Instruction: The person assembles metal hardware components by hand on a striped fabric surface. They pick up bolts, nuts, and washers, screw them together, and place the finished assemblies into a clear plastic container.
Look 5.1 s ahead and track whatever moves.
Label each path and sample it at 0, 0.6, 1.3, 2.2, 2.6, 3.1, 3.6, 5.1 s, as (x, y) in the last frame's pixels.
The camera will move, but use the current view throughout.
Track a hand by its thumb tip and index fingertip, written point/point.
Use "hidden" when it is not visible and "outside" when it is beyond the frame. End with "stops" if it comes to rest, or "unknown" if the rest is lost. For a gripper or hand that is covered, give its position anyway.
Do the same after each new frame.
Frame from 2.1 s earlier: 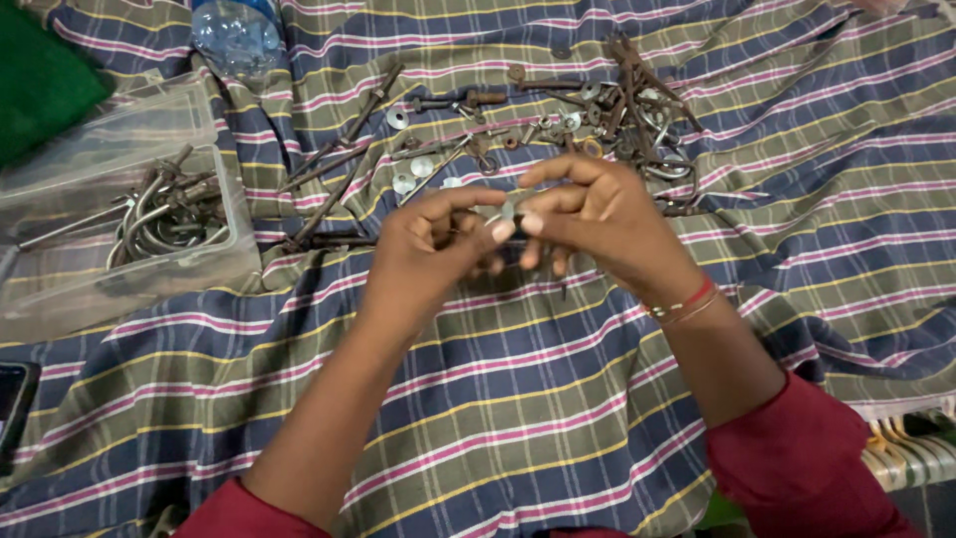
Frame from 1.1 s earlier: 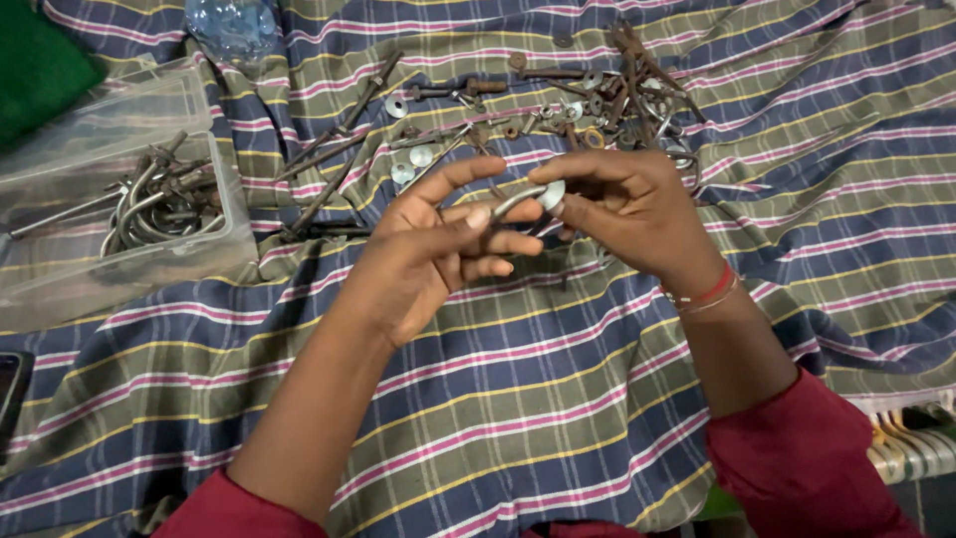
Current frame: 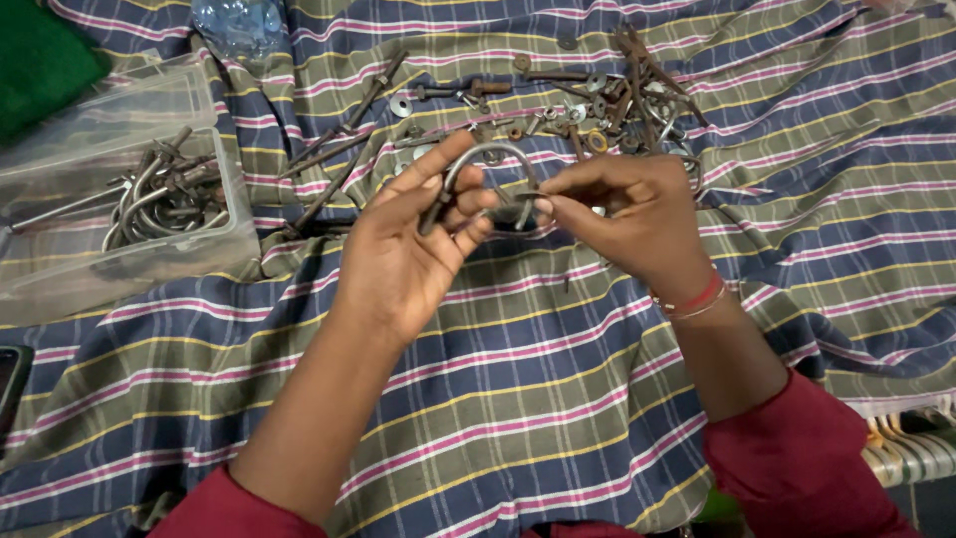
silver J-shaped hook bolt: (485, 152) (473, 141) (444, 195) (462, 207) (463, 205) (453, 205) (471, 200) (407, 206)
grey metal washer: (527, 196) (527, 227) (482, 240) (484, 235) (493, 235) (497, 220) (516, 207) (384, 129)
left hand: (434, 184)/(463, 140) (438, 194)/(462, 150) (449, 179)/(449, 171) (453, 186)/(471, 163) (453, 182)/(473, 154) (469, 192)/(489, 140) (501, 204)/(503, 138) (414, 152)/(435, 154)
right hand: (549, 203)/(548, 187) (548, 224)/(544, 213) (502, 235)/(502, 221) (492, 249)/(502, 213) (500, 243)/(513, 224) (509, 226)/(522, 197) (519, 218)/(522, 195) (616, 140)/(607, 131)

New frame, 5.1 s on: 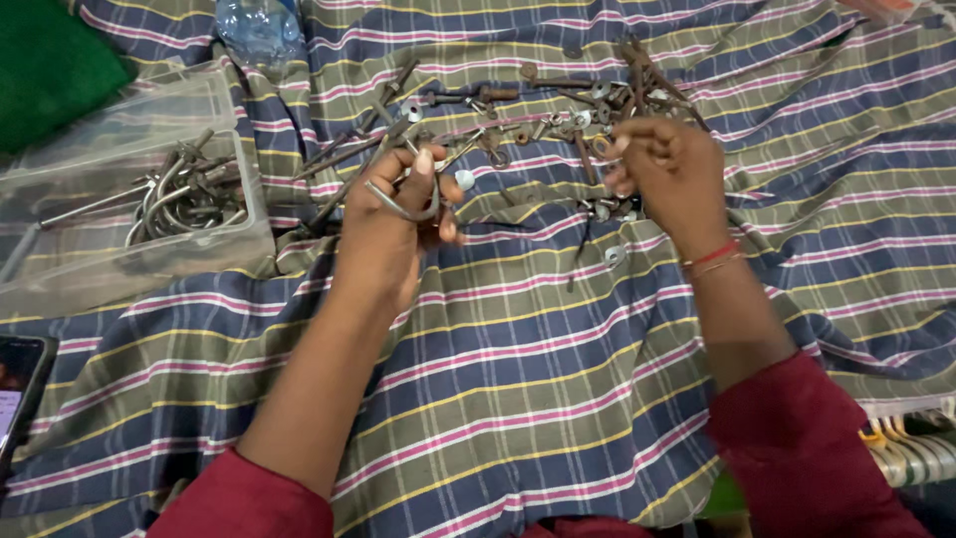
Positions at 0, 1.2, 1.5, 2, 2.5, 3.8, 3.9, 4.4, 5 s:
silver J-shaped hook bolt: (418, 206) (409, 205) (411, 204) (412, 197) (490, 235) (488, 251) (488, 252) (493, 258) (421, 216)
grey metal washer: (397, 131) (380, 131) (380, 130) (393, 126) (537, 202) (533, 205) (532, 208) (541, 216) (453, 162)
small silver nut: hidden hidden hidden (635, 196) (579, 188) (560, 204) (563, 206) (577, 217) (538, 209)
left hand: (426, 153)/(446, 156) (402, 144)/(422, 145) (403, 146)/(425, 147) (414, 148)/(436, 149) (528, 228)/(533, 215) (517, 205)/(510, 251) (516, 207)/(511, 252) (525, 213)/(516, 260) (432, 158)/(445, 201)
right hand: (624, 145)/(615, 136) (648, 200)/(649, 204) (644, 204)/(656, 207) (637, 193)/(639, 195) (587, 197)/(590, 183) (564, 198)/(567, 241) (568, 198)/(572, 239) (585, 221)/(606, 228) (538, 213)/(534, 199)

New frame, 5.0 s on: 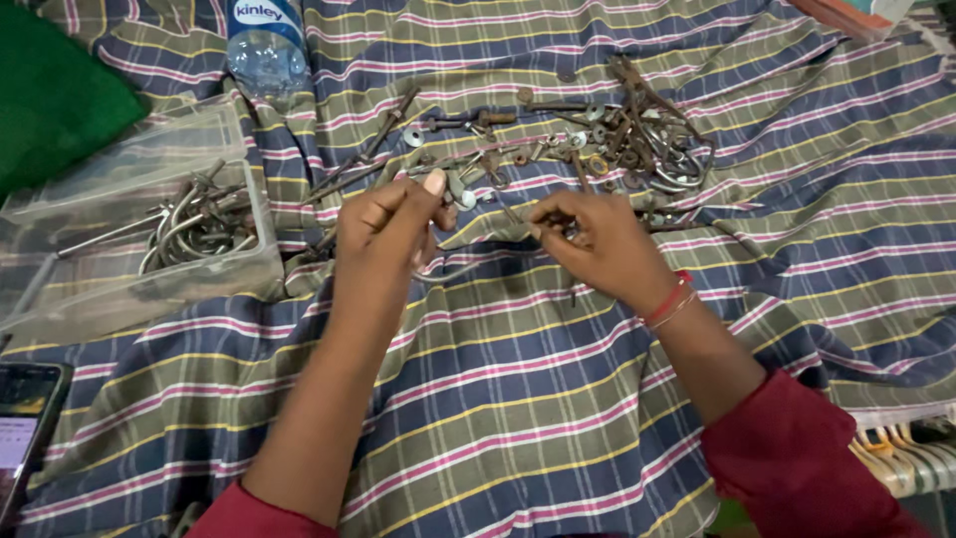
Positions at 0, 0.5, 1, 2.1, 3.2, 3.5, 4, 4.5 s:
silver J-shaped hook bolt: (423, 239) (433, 244) (456, 251) (459, 258) (471, 269) (464, 261) stops
grey metal washer: (453, 187) (464, 201) (490, 211) (487, 222) (501, 234) (492, 226) stops
small silver nut: (538, 227) (500, 190) (539, 208) (528, 212) (542, 235) (545, 228) (534, 227) (534, 230)
left hand: (432, 184)/(446, 224) (442, 182)/(462, 225) (469, 192)/(477, 234) (470, 195)/(468, 243) (496, 208)/(493, 251) (482, 199)/(477, 249) stops
right hand: (538, 231)/(533, 218) (489, 207)/(499, 196) (542, 215)/(540, 183) (525, 222)/(522, 204) (552, 194)/(550, 256) (558, 213)/(545, 206) (537, 230)/(546, 222) (538, 220)/(558, 225)

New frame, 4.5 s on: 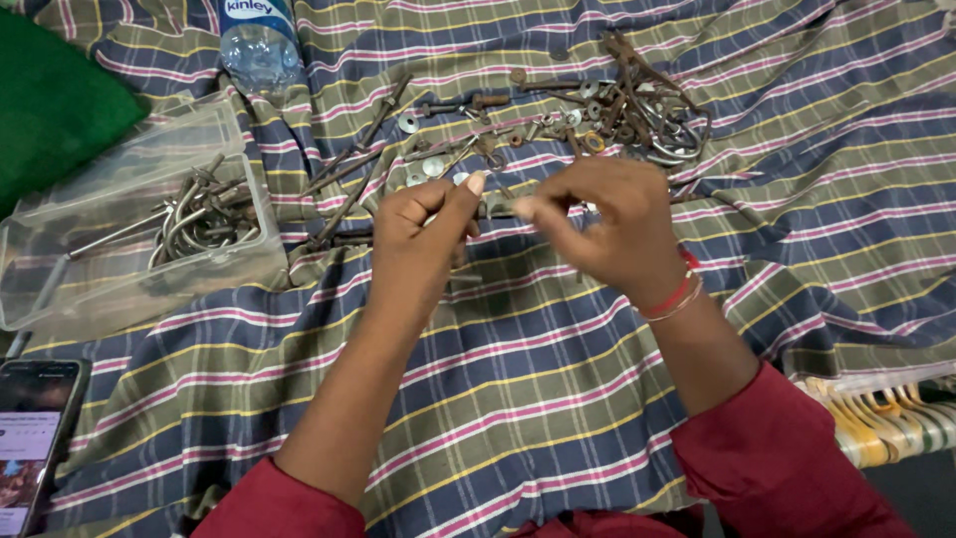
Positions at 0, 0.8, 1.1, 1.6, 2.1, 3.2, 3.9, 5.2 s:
grey metal washer: (482, 209) (482, 208) (480, 210) (474, 207) (475, 206) (492, 223) (493, 227) (499, 230)
small silver nut: (521, 208) (516, 208) (513, 210) (505, 208) (507, 203) (509, 215) (508, 219) (510, 224)
left hand: (473, 185)/(471, 232) (473, 186)/(471, 233) (472, 186)/(470, 235) (465, 181)/(466, 230) (459, 181)/(462, 224) (478, 191)/(469, 237) (478, 198)/(476, 238) (486, 201)/(478, 244)
right hand: (524, 196)/(545, 202) (540, 180)/(568, 196) (519, 209)/(524, 203) (518, 208)/(518, 178) (506, 220)/(519, 203) (504, 219)/(526, 211) (509, 225)/(526, 219) (507, 225)/(531, 225)

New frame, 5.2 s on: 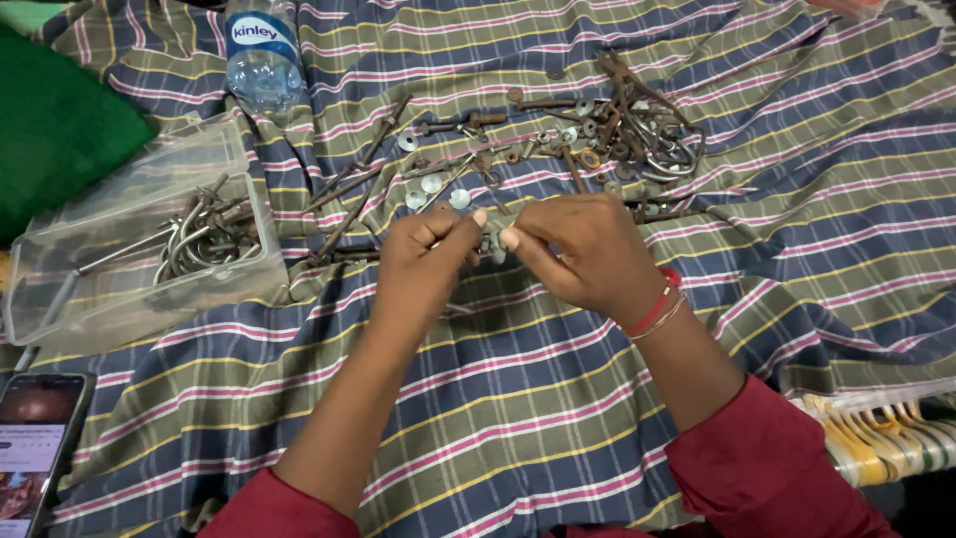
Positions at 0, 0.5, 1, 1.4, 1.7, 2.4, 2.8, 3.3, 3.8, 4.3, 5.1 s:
silver J-shaped hook bolt: (457, 273) (453, 273) (457, 274) (458, 275) (456, 272) (449, 267) (447, 270) (463, 270) (477, 259) (450, 257) (213, 166)
grey metal washer: (494, 245) (489, 243) (492, 241) (495, 243) (491, 245) (480, 233) (478, 232) (490, 234) (494, 233) (464, 222) (232, 137)
small silver nut: (503, 239) (499, 243) (501, 239) (504, 242) (502, 245) (490, 234) (487, 232) (498, 234) (503, 232) (475, 222) hidden
left hand: (481, 217)/(474, 258) (475, 214)/(471, 256) (479, 217)/(473, 255) (483, 217)/(474, 259) (476, 215)/(475, 255) (465, 207)/(457, 257) (464, 210)/(455, 244) (475, 208)/(467, 255) (476, 209)/(450, 247) (441, 196)/(448, 235) (226, 171)/(232, 159)
right hand: (501, 240)/(524, 240) (500, 256)/(528, 246) (500, 242)/(521, 246) (501, 245)/(527, 249) (503, 252)/(534, 251) (494, 247)/(514, 237) (487, 246)/(491, 217) (499, 243)/(501, 215) (500, 238)/(481, 235) (496, 235)/(484, 214) (465, 302)/(468, 286)

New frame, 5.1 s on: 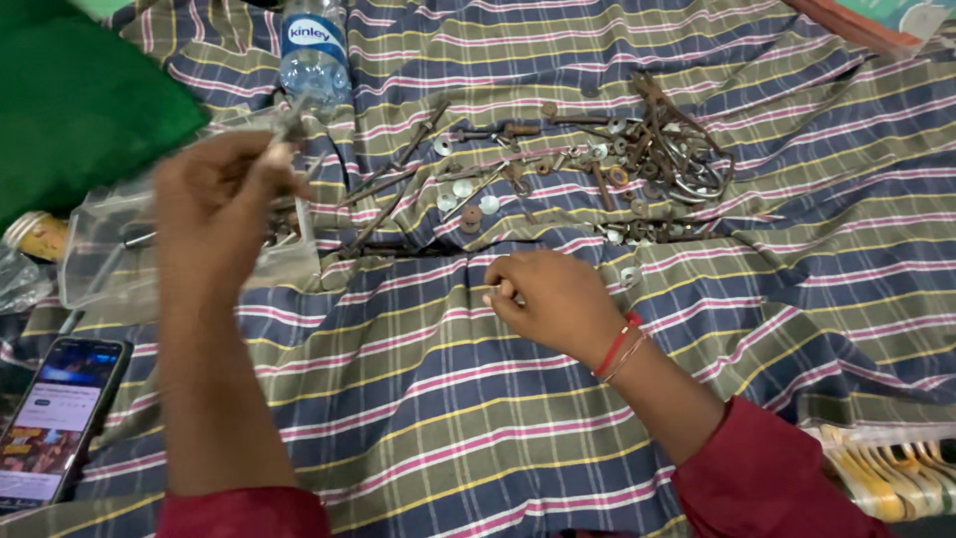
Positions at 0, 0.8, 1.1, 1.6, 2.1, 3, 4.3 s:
silver J-shaped hook bolt: (272, 149) (214, 206) (223, 210) (239, 205) (220, 203) (226, 207) (213, 227)
long rusty bolt: (382, 218) (382, 218) (382, 218) (382, 218) (382, 218) (382, 218) (414, 194)
left hand: (283, 155)/(288, 145) (228, 206)/(228, 187) (253, 193)/(240, 181) (233, 224)/(254, 171) (220, 226)/(225, 165) (222, 223)/(233, 178) (417, 248)/(416, 213)

